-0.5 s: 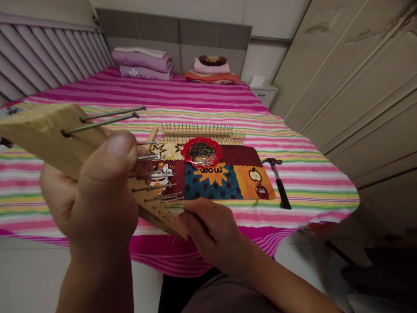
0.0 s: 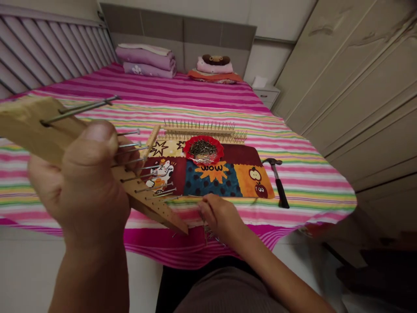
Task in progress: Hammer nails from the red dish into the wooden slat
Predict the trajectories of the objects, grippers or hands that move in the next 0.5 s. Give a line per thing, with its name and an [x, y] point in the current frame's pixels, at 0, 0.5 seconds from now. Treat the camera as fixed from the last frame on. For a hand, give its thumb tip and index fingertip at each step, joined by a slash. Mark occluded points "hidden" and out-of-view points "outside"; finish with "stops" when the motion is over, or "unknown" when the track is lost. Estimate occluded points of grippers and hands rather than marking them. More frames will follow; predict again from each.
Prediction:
right hand: [202, 205]/[202, 213] [213, 215]/[219, 216]

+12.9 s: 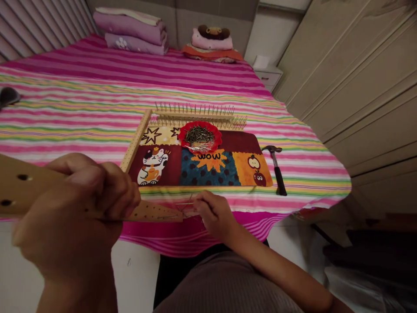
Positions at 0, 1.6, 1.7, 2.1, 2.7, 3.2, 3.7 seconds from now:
wooden slat with rows of holes: hidden [104, 210] [81, 177] [107, 163] [123, 149] [117, 166] [117, 166]
right hand: [196, 203]/[196, 213] [201, 209]/[201, 219] [202, 214]/[198, 212] [214, 224]/[207, 227] [228, 226]/[221, 225] [227, 236]/[219, 218] [221, 231]/[214, 211]

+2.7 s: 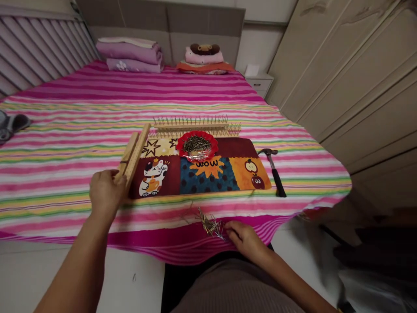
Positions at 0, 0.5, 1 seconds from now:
wooden slat with rows of holes: [125, 163] [121, 179] [121, 179]
left hand: [131, 177]/[125, 178] [194, 215]/[198, 210] [208, 248]/[211, 238]
right hand: [229, 230]/[222, 230] [229, 240]/[221, 223] [224, 236]/[216, 216]

